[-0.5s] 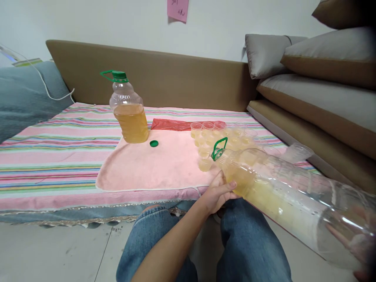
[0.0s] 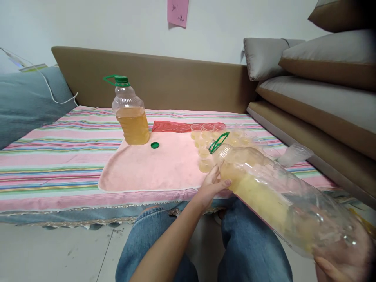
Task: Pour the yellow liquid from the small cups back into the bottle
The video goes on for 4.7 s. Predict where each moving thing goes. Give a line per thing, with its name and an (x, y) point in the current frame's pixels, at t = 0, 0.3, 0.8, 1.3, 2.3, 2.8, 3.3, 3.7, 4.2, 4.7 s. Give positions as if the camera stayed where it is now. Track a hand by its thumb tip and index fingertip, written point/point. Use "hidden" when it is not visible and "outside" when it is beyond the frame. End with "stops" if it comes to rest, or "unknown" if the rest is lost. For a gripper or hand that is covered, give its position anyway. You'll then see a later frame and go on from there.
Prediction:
large open plastic bottle with pink label: (279, 197) (268, 190) (199, 169) (119, 141) (116, 133) stops
small clear plastic cup: (205, 164) (205, 164) (205, 164) (205, 164) (205, 164) (207, 163) (210, 163) (211, 159) stops
left hand: (234, 180)/(230, 160) (228, 190)/(219, 153) (187, 205)/(201, 164) (143, 156)/(109, 149) (178, 160)/(163, 151) (205, 169)/(195, 162) (209, 170)/(199, 163) (210, 169)/(199, 162) (205, 162)/(192, 156) (198, 157)/(186, 155)

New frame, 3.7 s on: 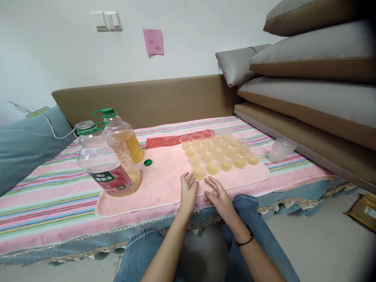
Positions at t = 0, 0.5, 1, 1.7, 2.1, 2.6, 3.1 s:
stack of clear plastic cups: (281, 150) (281, 150) (281, 149) (205, 178) (198, 187) (201, 185) (200, 183)
left hand: (199, 179)/(190, 173) (192, 174)/(181, 169) (184, 171)/(175, 169) (183, 173)/(180, 168) (194, 186)/(179, 168) (193, 184)/(178, 167) (183, 179)/(170, 164)
right hand: (204, 191)/(206, 177) (280, 163)/(293, 161) (270, 154)/(281, 153) (209, 192)/(206, 179) (204, 200)/(202, 186) (208, 200)/(204, 186) (211, 202)/(205, 187)

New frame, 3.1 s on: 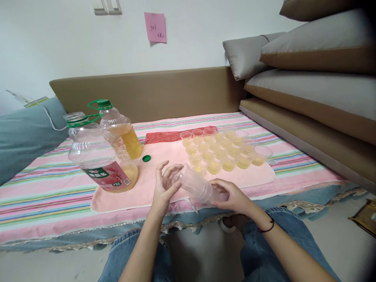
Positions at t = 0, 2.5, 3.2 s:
large open plastic bottle with pink label: (100, 156) (101, 161) (148, 183)
stack of clear plastic cups: (199, 186) (260, 165) (260, 165)
left hand: (181, 180)/(168, 163) (125, 169)/(86, 171) (130, 217)/(152, 176)

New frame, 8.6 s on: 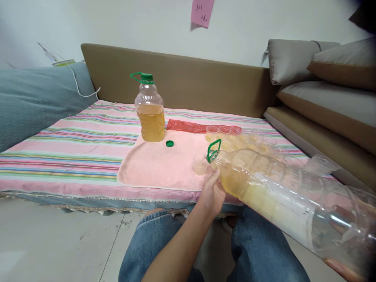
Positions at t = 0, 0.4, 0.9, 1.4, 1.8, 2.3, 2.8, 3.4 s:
large open plastic bottle with pink label: (288, 197) (287, 198) (287, 197) (287, 199) (262, 184) (208, 162) (111, 120) (142, 131)
left hand: (221, 166)/(226, 162) (221, 165)/(226, 162) (221, 165)/(227, 161) (212, 162)/(215, 160) (213, 169)/(208, 151) (211, 190)/(194, 161) (157, 153)/(124, 144) (166, 150)/(122, 146)

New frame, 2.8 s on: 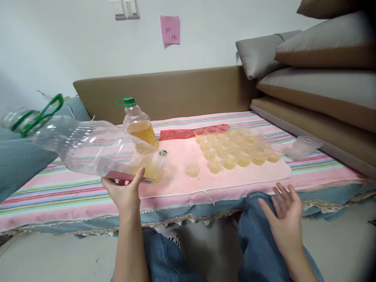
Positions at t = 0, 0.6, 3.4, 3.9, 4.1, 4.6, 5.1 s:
large open plastic bottle with pink label: (97, 149) (130, 150) stops
stack of clear plastic cups: (304, 146) (304, 146) (304, 146) (300, 144) (309, 138) (216, 167) (216, 171)
left hand: (144, 167)/(116, 165) (157, 162)/(117, 166) (188, 138)/(175, 134) (193, 151)/(186, 152) (195, 149)/(188, 150) (204, 163)/(198, 149) (204, 165)/(193, 151)
right hand: (258, 198)/(286, 183) (267, 203)/(284, 189) unknown

